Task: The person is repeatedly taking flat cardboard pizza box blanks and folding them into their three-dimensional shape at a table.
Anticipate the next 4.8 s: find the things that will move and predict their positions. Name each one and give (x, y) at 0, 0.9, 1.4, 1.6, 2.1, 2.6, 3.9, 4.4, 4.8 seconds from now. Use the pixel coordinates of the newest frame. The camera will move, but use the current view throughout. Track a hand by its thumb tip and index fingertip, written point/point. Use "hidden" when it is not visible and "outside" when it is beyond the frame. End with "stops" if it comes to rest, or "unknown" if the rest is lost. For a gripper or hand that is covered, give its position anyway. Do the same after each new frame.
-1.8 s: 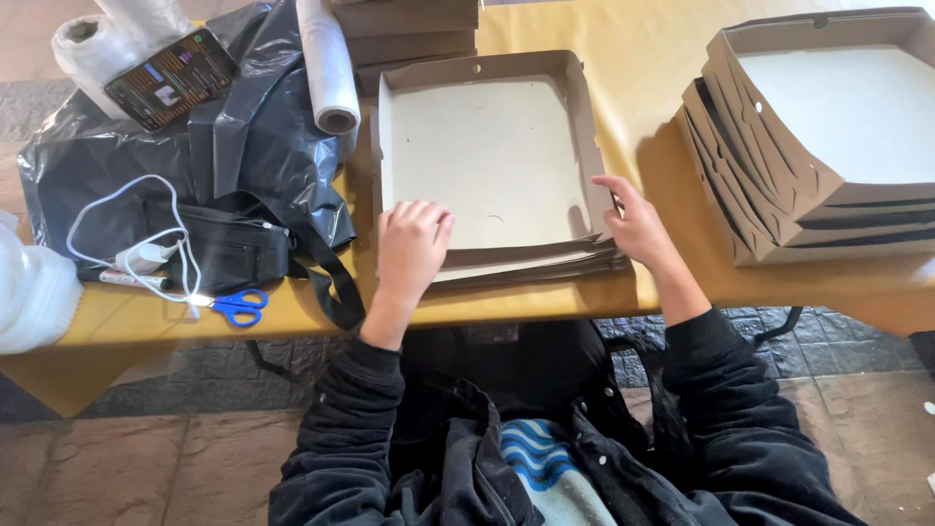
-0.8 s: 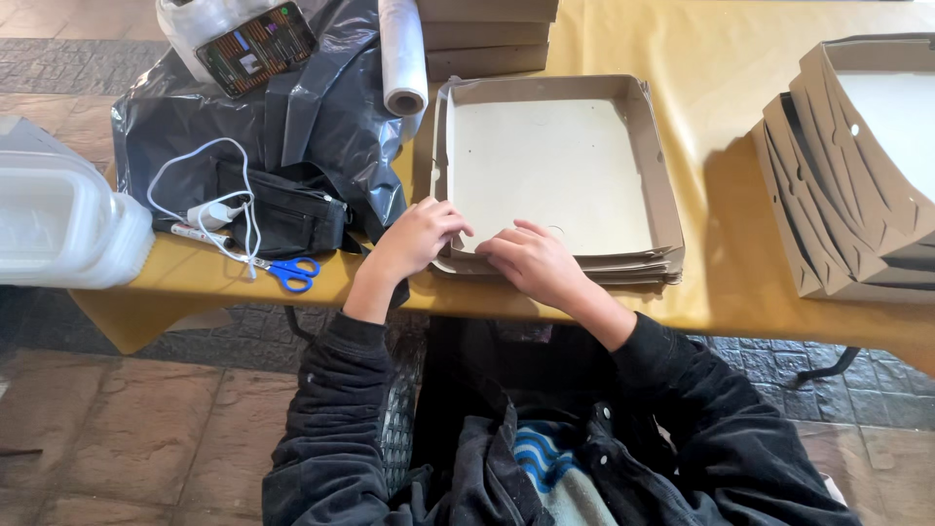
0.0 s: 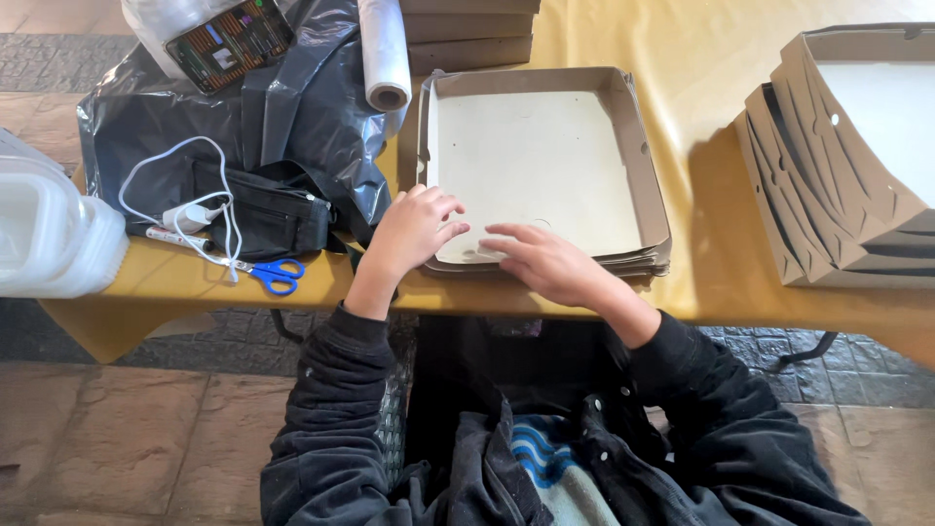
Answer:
left hand: (470, 227)/(462, 215) (491, 250)/(477, 211) (489, 249)/(477, 210) (485, 248)/(475, 210) (487, 154)/(484, 128) (488, 125)/(472, 92) (488, 124)/(464, 91) stops
right hand: (504, 262)/(481, 244) (604, 248)/(616, 210) (606, 249)/(615, 213) (608, 243)/(613, 214) (595, 147)/(593, 125) (580, 107)/(585, 86) (580, 114)/(582, 91) stops

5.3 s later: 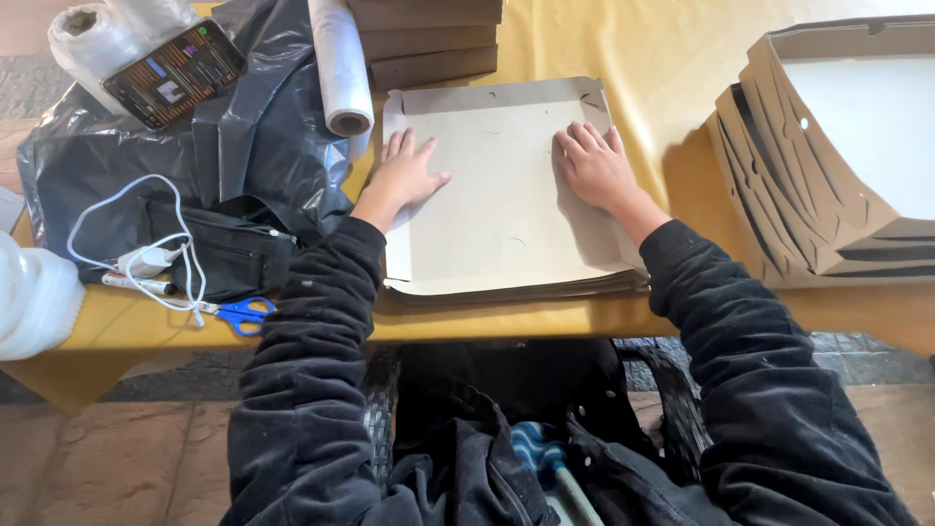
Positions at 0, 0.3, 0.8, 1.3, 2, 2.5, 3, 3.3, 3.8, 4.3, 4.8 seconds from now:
brown cardboard pizza box tray: (507, 187) (506, 192) (505, 200) (505, 203) (518, 206) (518, 206) (518, 206) (518, 206) (518, 206) hidden hidden
brown cardboard pizza box tray: (891, 127) (891, 127) (891, 127) (891, 127) (891, 127) (891, 127) outside outside (645, 97) (500, 175) (494, 183)
left hand: (451, 174)/(434, 140) (460, 234)/(437, 194) (462, 270)/(436, 227) (462, 271)/(436, 227) (549, 282)/(539, 248) (679, 314)/(681, 290) (686, 316)/(690, 297) (646, 298)/(650, 277) (550, 261)/(558, 243) (611, 273)/(611, 256) (620, 258)/(610, 258)
right hand: (559, 158)/(557, 133) (560, 216)/(559, 185) (579, 265)/(575, 231) (583, 266)/(579, 231) (643, 261)/(644, 241) (885, 228)/(925, 213) (886, 224)/(923, 225) (880, 231)/(912, 238) (716, 262)/(732, 253) (623, 267)/(631, 255) (632, 265)/(637, 249)

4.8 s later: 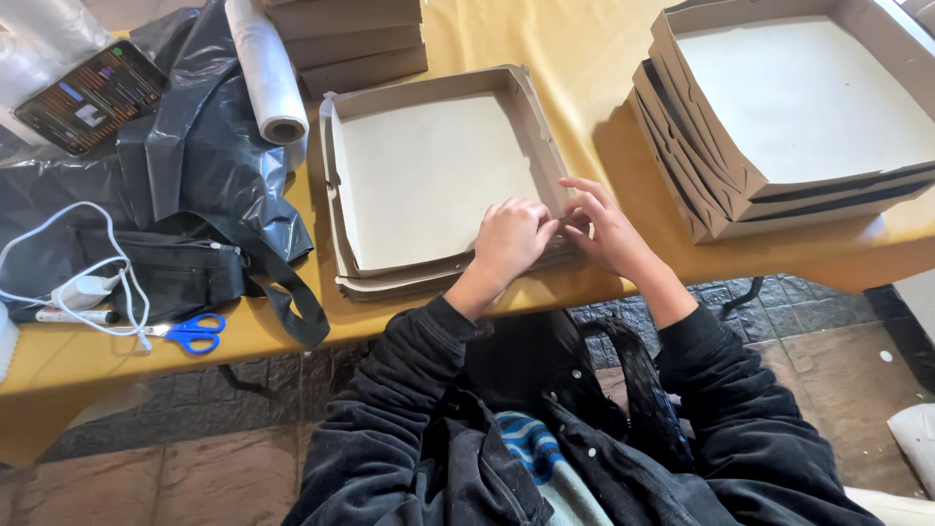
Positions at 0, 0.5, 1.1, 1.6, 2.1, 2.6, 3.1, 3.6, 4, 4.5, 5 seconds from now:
brown cardboard pizza box tray: (438, 175) (437, 175) (446, 174) (465, 178) (460, 190) (432, 189) (446, 174) (452, 174) (442, 171) stops
slim roll of clear plastic bags: (266, 69) (266, 69) (266, 69) (266, 69) (266, 69) (266, 69) (266, 69) (266, 69) (266, 69) (257, 86) (248, 66)
left hand: (554, 224)/(546, 226) (550, 213)/(545, 220) (479, 255)/(467, 252) (418, 288)/(404, 288) (465, 317)/(478, 310) (530, 278)/(540, 265) (561, 213)/(564, 203) (546, 227)/(544, 222) (448, 209)/(446, 203) (325, 158)/(309, 142) (317, 143)/(272, 113)
right hand: (565, 228)/(567, 212) (561, 228)/(561, 212) (573, 213)/(591, 207) (594, 184)/(630, 167) (591, 195)/(606, 173) (545, 226)/(541, 197) (572, 206)/(572, 176) (587, 218)/(570, 192) (524, 191)/(519, 168) (348, 143)/(347, 114) (272, 114)/(304, 89)

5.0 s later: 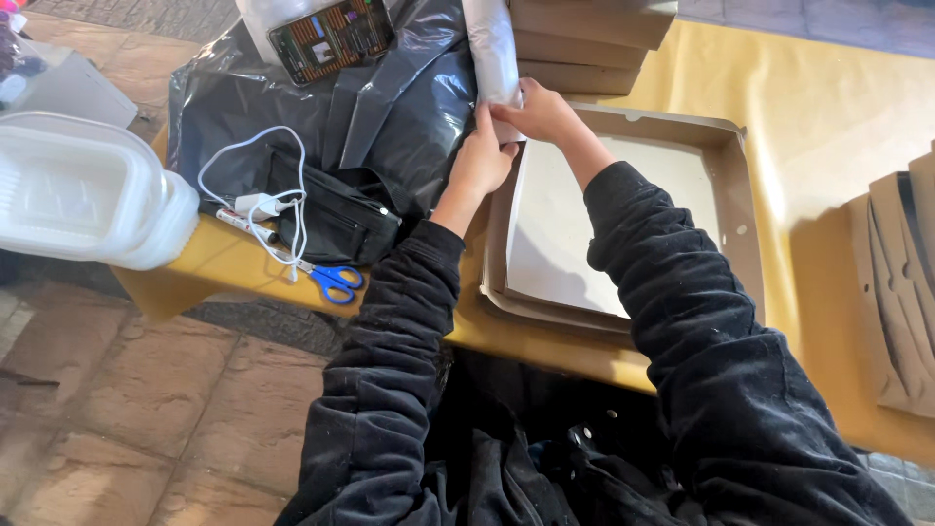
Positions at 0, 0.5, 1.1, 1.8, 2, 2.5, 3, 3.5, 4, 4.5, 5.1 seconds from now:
slim roll of clear plastic bags: (491, 56) (484, 55) outside outside outside (442, 26) stops
left hand: (511, 145)/(481, 101) (509, 131)/(494, 86) (461, 61)/(441, 16) (451, 66)/(432, 12) (462, 87)/(453, 42) (520, 235)/(520, 238) (496, 295)/(512, 298) (524, 306)/(524, 319) (662, 373)/(663, 367) (678, 346)/(683, 339) (674, 343)/(663, 323)
right hand: (488, 106)/(520, 86) (499, 88)/(517, 77) (456, 6)/(480, 9) (453, 26)/outside (473, 45)/outside (559, 146)/(558, 120) (745, 315)/(732, 302) (771, 322)/(762, 316) (797, 250)/(811, 230) (727, 311)/(745, 288) (740, 333)/(731, 319)

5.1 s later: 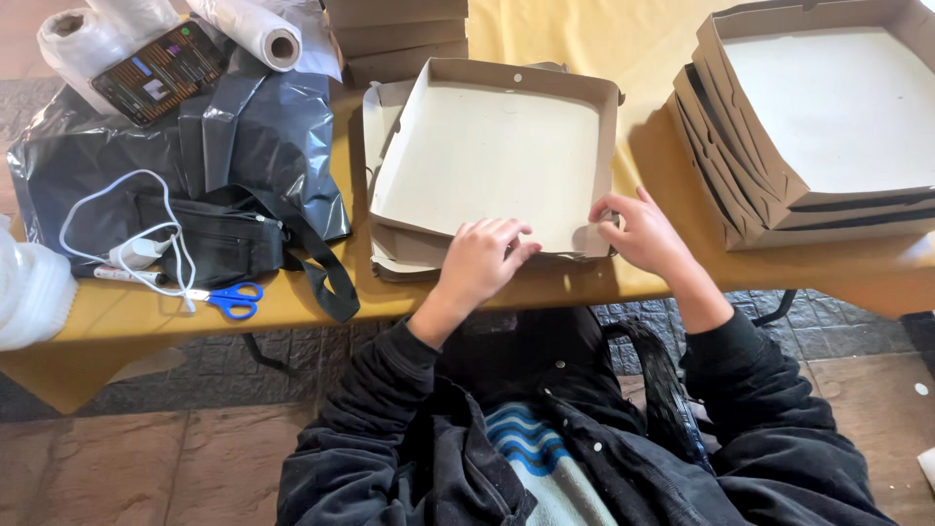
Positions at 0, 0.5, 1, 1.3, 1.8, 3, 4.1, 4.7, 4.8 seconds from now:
brown cardboard pizza box tray: (497, 161) (507, 156) (507, 154) (531, 160) (519, 164) (537, 168) (491, 168) (482, 170) (479, 170)
left hand: (539, 245)/(530, 234) (403, 242)/(412, 243) (423, 248)/(427, 254) (466, 262)/(475, 269) (482, 260)/(486, 258) (493, 262)/(492, 244) (417, 259)/(414, 257) (457, 243)/(432, 220) (451, 248)/(427, 222)
right hand: (599, 225)/(591, 217) (638, 182)/(621, 171) (652, 153)/(650, 132) (653, 171)/(694, 148) (552, 238)/(590, 181) (613, 223)/(640, 165) (596, 162)/(604, 116) (539, 220)/(534, 188) (540, 225)/(539, 194)

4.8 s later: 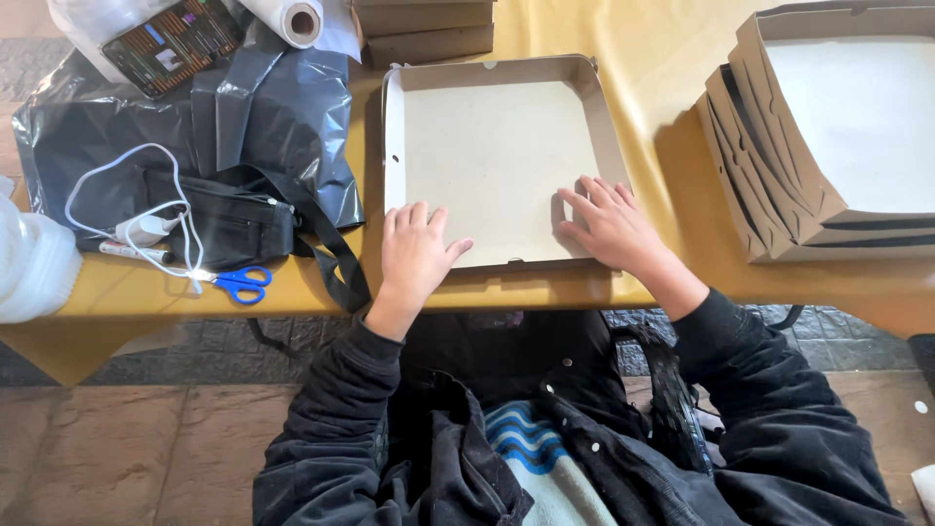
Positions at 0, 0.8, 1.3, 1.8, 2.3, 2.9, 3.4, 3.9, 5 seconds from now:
brown cardboard pizza box tray: (877, 117) (877, 117) (877, 117) (877, 117) (909, 130) (897, 113) (701, 94) (533, 120) (497, 161)
left hand: (465, 243)/(442, 214) (465, 251)/(437, 209) (489, 247)/(476, 225) (664, 260)/(659, 249) (787, 249)/(798, 222) (727, 164)/(781, 108) (539, 124)/(539, 125) (436, 221)/(428, 218) (606, 235)/(610, 222)
right hand: (559, 224)/(559, 192) (570, 239)/(571, 204) (608, 230)/(612, 207) (824, 214)/(854, 197) (827, 206)/(849, 208) (846, 235)/(862, 234) (756, 252)/(762, 245) (647, 223)/(653, 220) (630, 234)/(632, 229)

